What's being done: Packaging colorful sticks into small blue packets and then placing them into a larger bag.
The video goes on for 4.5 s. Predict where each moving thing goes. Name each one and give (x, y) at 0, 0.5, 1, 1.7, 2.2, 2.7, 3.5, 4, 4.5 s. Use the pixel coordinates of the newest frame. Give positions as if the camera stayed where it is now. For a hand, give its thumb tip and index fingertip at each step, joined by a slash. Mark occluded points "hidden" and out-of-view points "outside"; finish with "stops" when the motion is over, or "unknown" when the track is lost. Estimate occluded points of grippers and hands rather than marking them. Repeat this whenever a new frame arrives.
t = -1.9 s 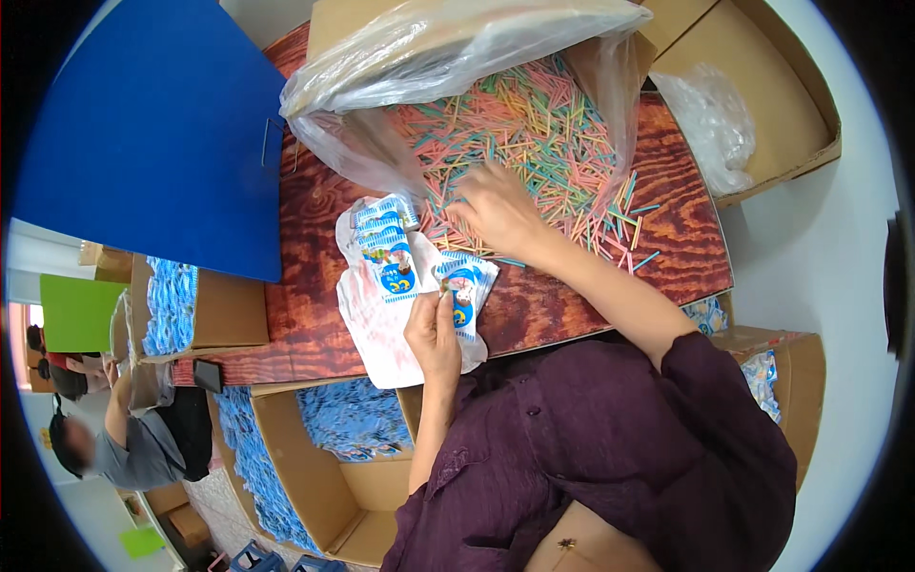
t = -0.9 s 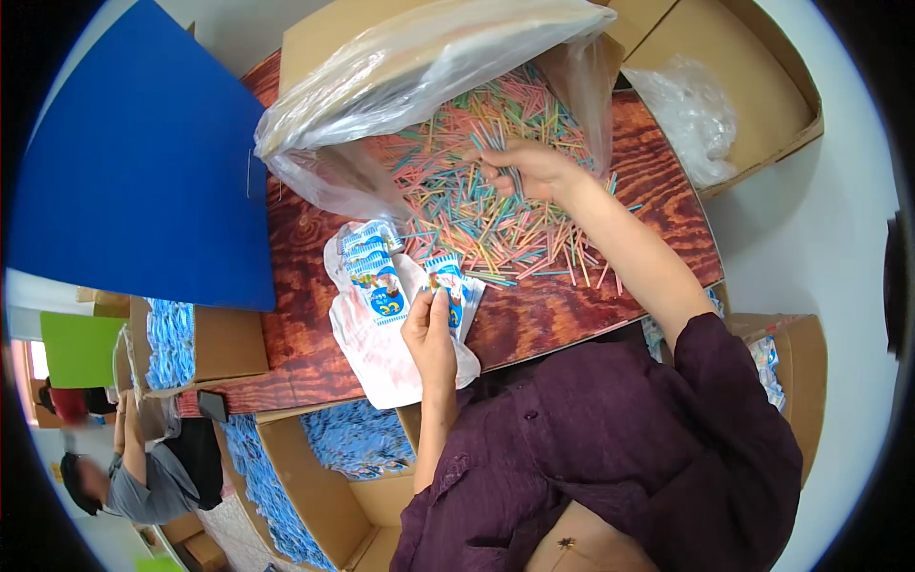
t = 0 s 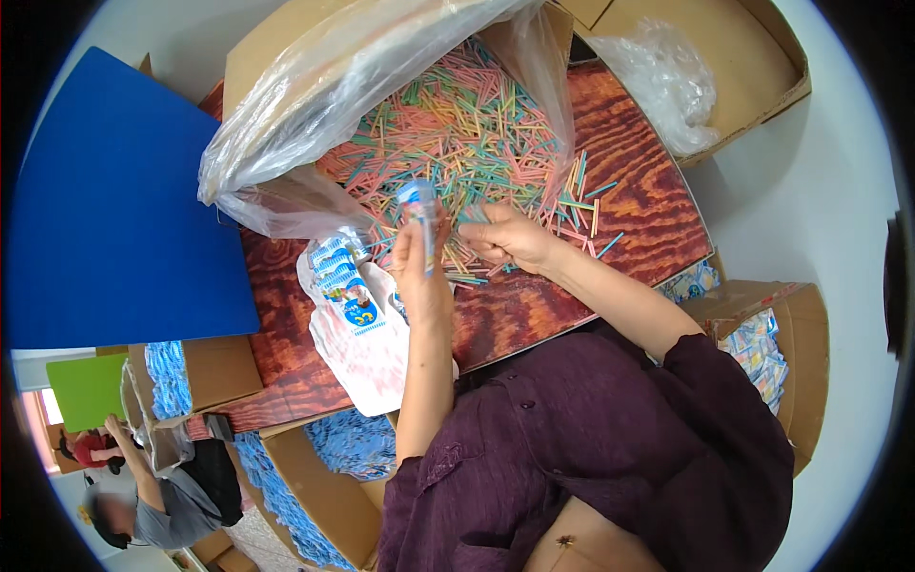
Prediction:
small blue and white packet: (419, 219) (418, 281) (417, 299) (434, 300) (478, 306) (483, 308) (376, 338) (357, 305) (357, 305)
bunch of blue sticks: (473, 217) (500, 293) (516, 306) (509, 261) (521, 254) (465, 283) hidden hidden hidden
left hand: (418, 229)/(429, 222) (412, 287)/(423, 281) (413, 305)/(418, 297) (424, 304)/(432, 296) (460, 308)/(461, 302) (462, 306)/(464, 298) (363, 326)/(368, 328) (426, 313)/(412, 306) (415, 308)/(409, 314)
right hand: (460, 235)/(476, 241) (476, 300)/(485, 298) (499, 316)/(499, 310) (481, 275)/(485, 273) (506, 212)/(480, 242) (453, 257)/(426, 276) (461, 331)/(422, 296) (470, 300)/(453, 286) (452, 300)/(439, 291)

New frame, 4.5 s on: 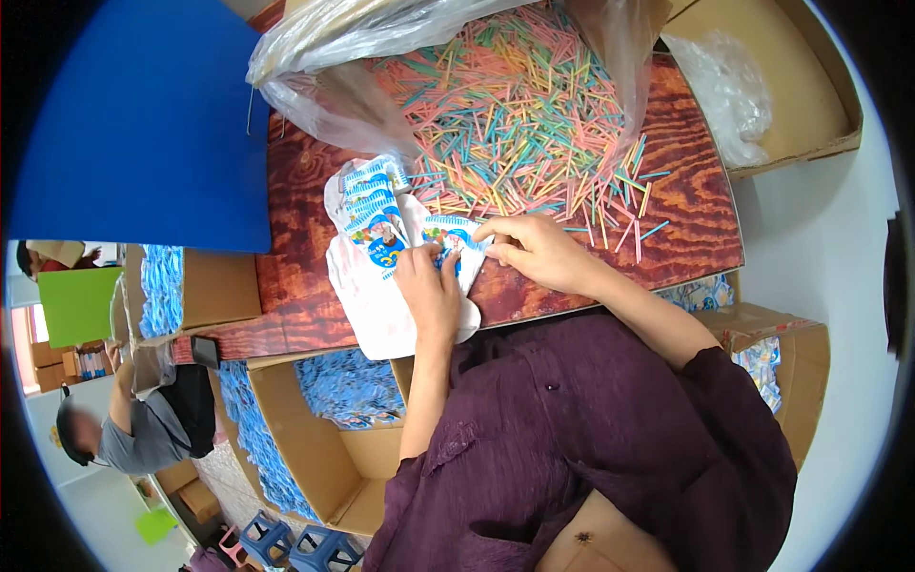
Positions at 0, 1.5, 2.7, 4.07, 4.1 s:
small blue and white packet: (452, 247) (507, 271) (491, 242) (483, 156) (480, 156)
left hand: (447, 254)/(439, 259) (487, 263)/(478, 268) (475, 250)/(477, 251) (475, 166)/(484, 157) (474, 168)/(483, 157)
right hand: (493, 250)/(480, 239) (506, 244)/(519, 246) (495, 62)/(496, 60) (521, 164)/(515, 181) (523, 165)/(517, 180)

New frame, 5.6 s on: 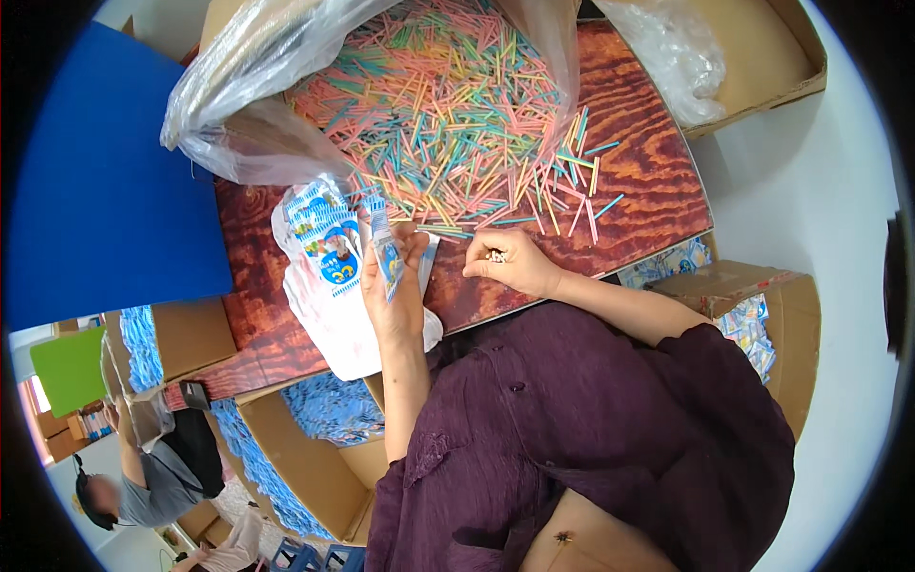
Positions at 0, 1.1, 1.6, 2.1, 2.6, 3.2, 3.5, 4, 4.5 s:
small blue and white packet: (385, 250) (387, 270) (388, 267) (410, 214) (484, 185) (470, 247) (434, 247) (514, 266) (469, 270)
bunch of yellow sticks: (497, 256) hidden hidden (487, 200) (506, 236) (558, 225) (517, 246) hidden hidden
left hand: (382, 256)/(393, 232) (380, 281)/(387, 276) (380, 278)/(388, 271) (401, 228)/(409, 224) (459, 185)/(470, 182) (458, 240)/(483, 227) (423, 249)/(445, 234) (493, 266)/(501, 266) (438, 270)/(441, 266)
right hand: (466, 272)/(473, 269) (449, 196)/(462, 188) (458, 182)/(474, 192) (480, 181)/(480, 195) (486, 190)/(476, 199) (517, 215)/(513, 220) (491, 246)/(495, 246) (490, 255)/(489, 250) (508, 182)/(492, 193)

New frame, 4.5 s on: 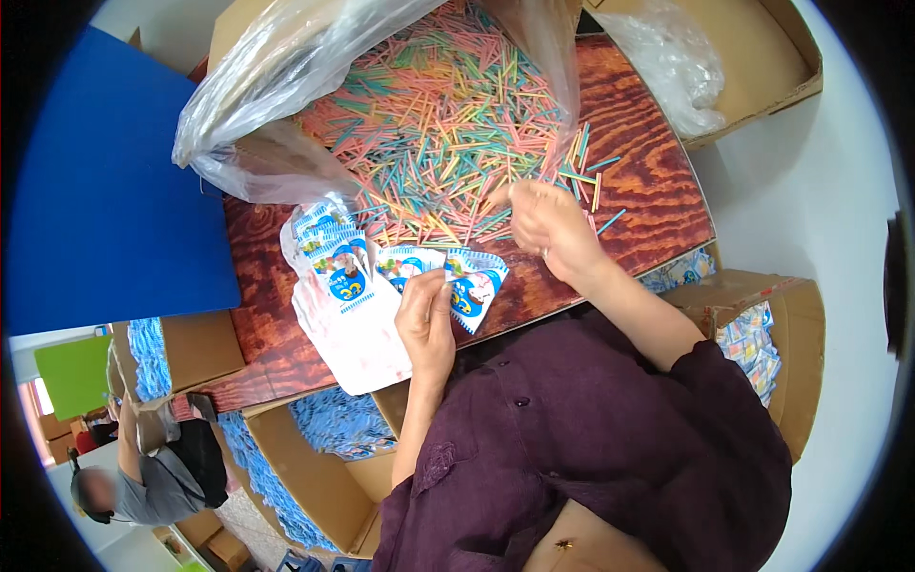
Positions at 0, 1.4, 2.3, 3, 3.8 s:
small blue and white packet: (473, 286) (478, 291) (442, 287) (341, 289) (341, 289)
left hand: (442, 287)/(445, 282) (466, 291)/(466, 285) (435, 295)/(428, 281) (425, 310)/(415, 297) (412, 318)/(406, 315)
right hand: (510, 199)/(494, 210) (487, 171)/(451, 203) (453, 300)/(414, 257) (443, 257)/(435, 239) (407, 258)/(415, 251)

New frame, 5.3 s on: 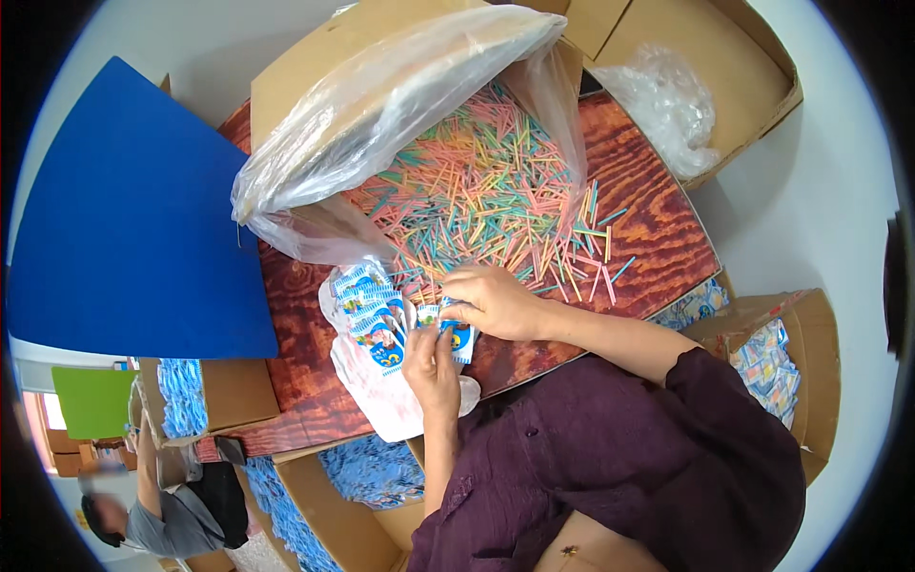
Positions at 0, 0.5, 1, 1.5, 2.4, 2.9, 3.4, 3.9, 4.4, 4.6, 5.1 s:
small blue and white packet: (446, 330) (438, 331) (458, 326) (455, 343) (501, 296) (495, 308) (442, 336) (471, 351) (487, 344) (482, 347) (489, 336)
bunch of green sticks: hidden hidden hidden hidden (525, 338) (520, 346) (528, 331) (530, 329) (511, 303) (514, 314) (493, 287)
left hand: (446, 333)/(441, 335) (435, 340)/(438, 343) (451, 334)/(452, 339) (445, 352)/(448, 355) (482, 305)/(494, 306) (476, 316)/(489, 320) (436, 348)/(449, 344) (458, 358)/(459, 350) (474, 351)/(467, 347) (475, 351)/(468, 349) (471, 348)/(469, 341)
right hand: (446, 316)/(458, 307) (449, 157)/(445, 159) (448, 133)/(416, 121) (423, 113)/(414, 99) (495, 326)/(508, 343) (489, 328)/(490, 338) (506, 345)/(509, 341) (509, 333)/(507, 339) (487, 324)/(493, 322) (483, 328)/(493, 325) (489, 226)/(454, 258)

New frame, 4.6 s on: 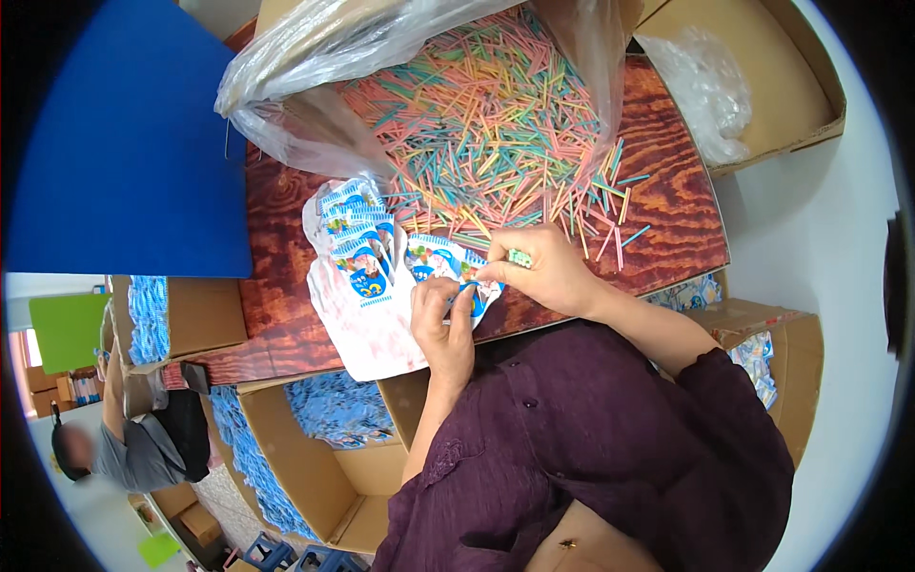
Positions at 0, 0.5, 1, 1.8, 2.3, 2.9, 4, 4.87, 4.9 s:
small blue and white packet: (478, 290) (487, 279) (474, 280) (361, 285) stops
small blue and white packet: (429, 262) (429, 262) (429, 262) (429, 262) (429, 262) (449, 273) (496, 285) (466, 277) (465, 279)
bunch of green sticks: (520, 259) (505, 223) (475, 270) hidden hidden hidden hidden hidden hidden
left hand: (468, 293)/(461, 290) (464, 289)/(464, 281) (455, 292)/(453, 283) (349, 286)/(344, 273) (428, 271)/(416, 264) (446, 292)/(435, 283) (461, 289)/(474, 286) (456, 292)/(459, 288) (456, 293)/(459, 289)
right hand: (484, 268)/(495, 267) (512, 155)/(466, 184) (458, 298)/(430, 241) (463, 310)/(432, 279) (481, 293)/(465, 277) (447, 261)/(451, 255) (471, 269)/(474, 280) (399, 67)/(402, 51) (397, 68)/(399, 51)

